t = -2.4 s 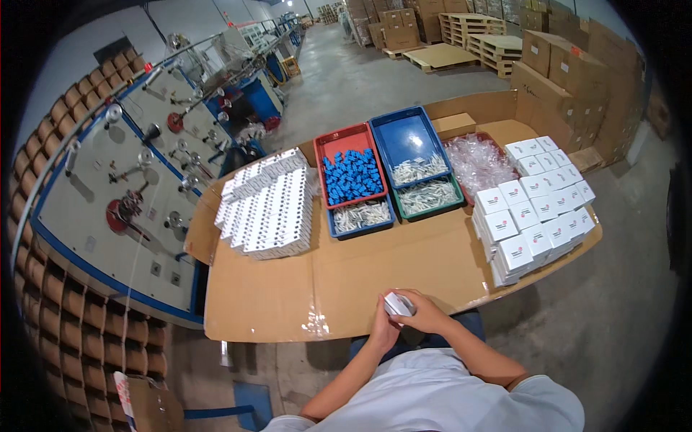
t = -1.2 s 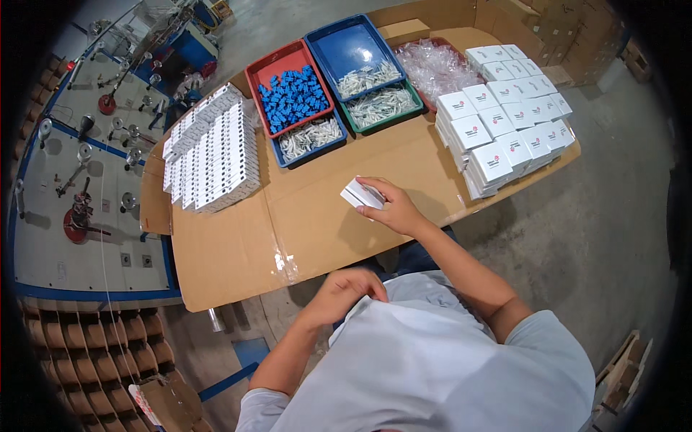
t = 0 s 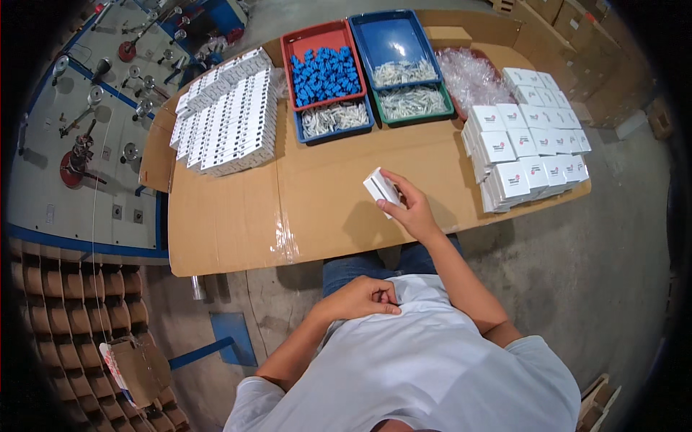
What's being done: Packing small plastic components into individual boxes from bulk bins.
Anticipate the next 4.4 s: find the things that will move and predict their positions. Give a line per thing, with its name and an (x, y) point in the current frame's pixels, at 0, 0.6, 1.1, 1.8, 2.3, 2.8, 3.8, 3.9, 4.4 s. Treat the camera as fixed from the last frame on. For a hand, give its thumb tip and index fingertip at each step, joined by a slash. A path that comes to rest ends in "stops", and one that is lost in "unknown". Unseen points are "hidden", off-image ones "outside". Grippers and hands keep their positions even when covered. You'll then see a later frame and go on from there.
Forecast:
white plastic box base: (378, 191) (371, 199) (366, 216) (372, 222) (371, 222) (368, 221) (362, 229) (362, 229) (366, 241)
white square lid with red logo: (387, 189) (382, 201) (378, 213) (381, 215) (381, 217) (374, 219) (368, 225) (368, 225) (373, 231)
left hand: (398, 314)/(391, 305) (378, 213)/(363, 185) (355, 201)/(378, 201) (362, 207)/(383, 207) (368, 210)/(366, 195) (379, 246)/(354, 195) (375, 253)/(346, 207) (366, 254)/(348, 209) (371, 266)/(353, 216)
right hand: (377, 205)/(381, 174) (379, 224)/(377, 183) (373, 245)/(369, 196) (379, 233)/(375, 195) (389, 220)/(375, 191) (368, 229)/(364, 200) (359, 232)/(355, 206) (357, 232)/(357, 204) (368, 238)/(362, 214)

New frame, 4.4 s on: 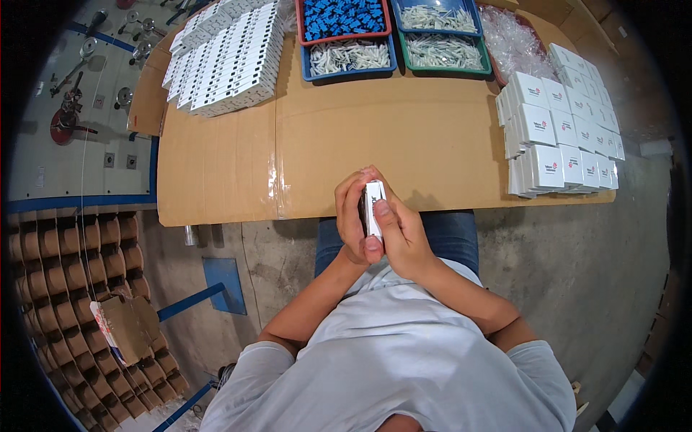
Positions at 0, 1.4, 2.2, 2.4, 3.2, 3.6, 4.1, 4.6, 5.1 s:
white plastic box base: (373, 207) (363, 212) (359, 194) (363, 195) (358, 182) (359, 195) (354, 194) (362, 206) (381, 180)
white square lid with red logo: (383, 197) (375, 212) (360, 181) (365, 181) (374, 182) (372, 189) (369, 192) (369, 193) (390, 183)
left hand: (375, 242)/(360, 174) (385, 249)/(344, 181) (338, 170)/(380, 168) (344, 169)/(384, 169) (326, 176)/(363, 148) (323, 173)/(370, 148) (331, 176)/(373, 165) (334, 178)/(372, 171) (381, 181)/(370, 150)
right hand: (375, 204)/(371, 172) (403, 201)/(368, 167) (379, 199)/(378, 167) (384, 201)/(384, 173) (365, 218)/(374, 157) (368, 234)/(373, 167) (370, 230)/(373, 170) (372, 222)/(371, 174) (384, 207)/(386, 156)

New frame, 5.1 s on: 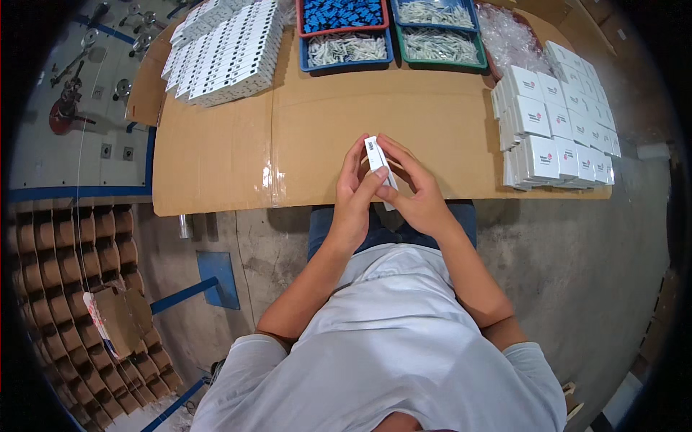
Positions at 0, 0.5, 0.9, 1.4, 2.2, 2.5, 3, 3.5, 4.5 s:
white plastic box base: (376, 164) (374, 169) (373, 169) (373, 163) (381, 169) (381, 171) (383, 173) (389, 178) (343, 134)
white square lid with red logo: (385, 167) (388, 169) (383, 167) (384, 166) (392, 171) (392, 172) (394, 169) (419, 150) (420, 114)
left hand: (375, 165)/(366, 136) (363, 157)/(391, 157) (362, 157)/(386, 155) (365, 160)/(382, 153) (374, 168)/(391, 165) (375, 171)/(392, 167) (376, 169)/(394, 164) (366, 165)/(395, 164) (364, 148)/(323, 122)
right hand: (379, 191)/(381, 141) (372, 200)/(376, 147) (372, 187)/(375, 149) (372, 189)/(371, 152) (392, 188)/(383, 153) (394, 183)/(384, 153) (402, 177)/(387, 150) (435, 151)/(411, 134) (420, 135)/(426, 117)

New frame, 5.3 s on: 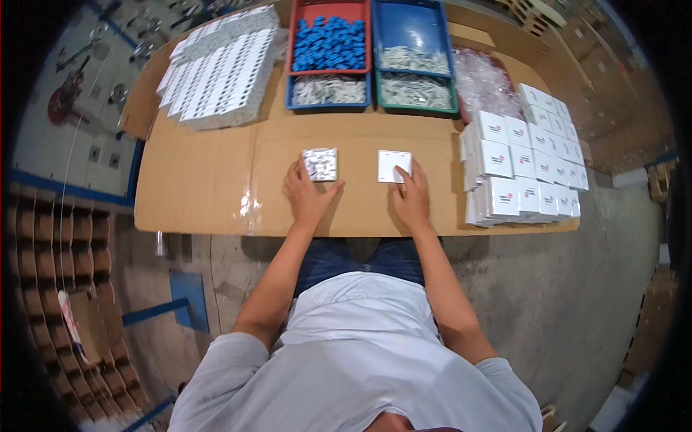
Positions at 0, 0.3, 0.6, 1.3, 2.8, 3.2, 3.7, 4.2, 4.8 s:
small clear plastic bag: hidden hidden hidden hidden (376, 187) (363, 187) (362, 188) (362, 197) (363, 201)
left hand: (340, 183)/(302, 155) (331, 196)/(308, 179) (342, 205)/(331, 209) (338, 216)/(329, 217) (359, 179)/(365, 182) (344, 176)/(346, 179) (346, 182)/(345, 178) (348, 182)/(354, 185) (363, 201)/(360, 178)
right hand: (395, 185)/(397, 169) (396, 206)/(399, 189) (466, 169)/(460, 160) (506, 72)/(506, 71) (386, 195)/(390, 192) (379, 190)/(379, 188) (380, 192)/(374, 185) (374, 200)/(375, 197) (377, 203)/(371, 197)

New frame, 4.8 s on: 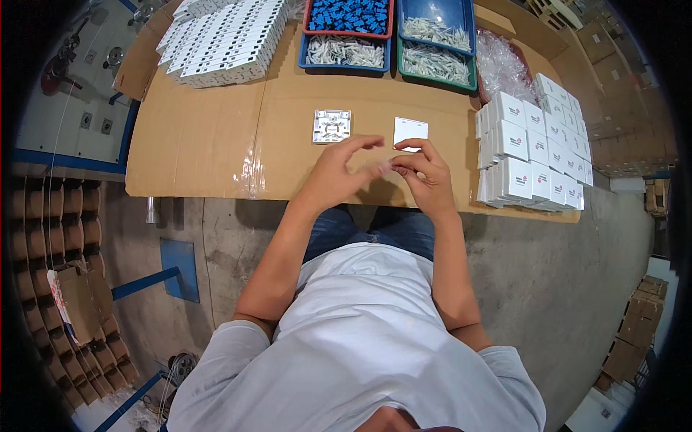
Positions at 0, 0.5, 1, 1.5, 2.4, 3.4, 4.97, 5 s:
small clear plastic bag: (383, 165) (379, 162) (379, 162) (382, 169) (389, 152) (381, 163) (398, 169) (397, 169)
left hand: (384, 164)/(382, 141) (394, 178)/(392, 151) (389, 169)/(388, 150) (389, 168)/(394, 159) (389, 167)/(382, 129) (384, 170)/(383, 147) (400, 187)/(403, 149) (399, 186)/(403, 149)
right hand: (397, 168)/(392, 161) (398, 170)/(395, 163) (395, 171)/(394, 163) (390, 179)/(384, 165) (399, 163)/(394, 156) (383, 175)/(384, 157) (407, 162)/(388, 158) (406, 162)/(388, 158)

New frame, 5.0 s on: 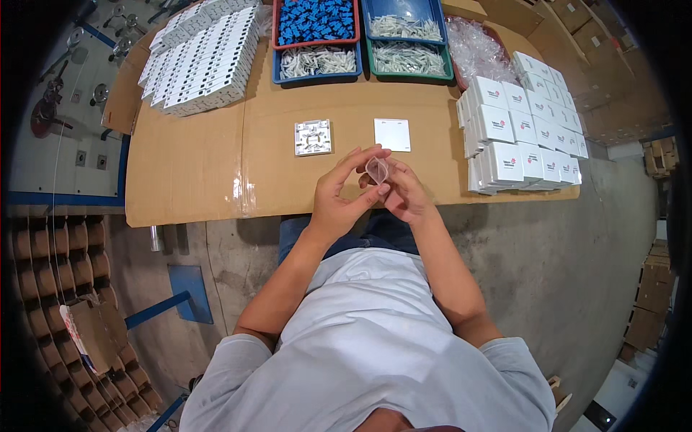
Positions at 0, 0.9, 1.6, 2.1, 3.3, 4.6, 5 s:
small clear plastic bag: (377, 171) (340, 146) (357, 170) (359, 175) (359, 169) (349, 167) (356, 167)
small white plastic component: hidden hidden hidden hidden (423, 39) (391, 150) (400, 140)
left hand: (380, 188)/(378, 150) (348, 153)/(341, 132) (365, 175)/(356, 156) (368, 179)/(360, 159) (367, 173)/(357, 155) (361, 170)/(349, 151) (366, 170)/(356, 151)
right hand: (386, 162)/(368, 160) (371, 168)/(362, 173) (438, 43)/(435, 39) (419, 38)/(428, 37) (419, 32)/(419, 36) (370, 145)/(369, 149) (386, 138)/(384, 142)

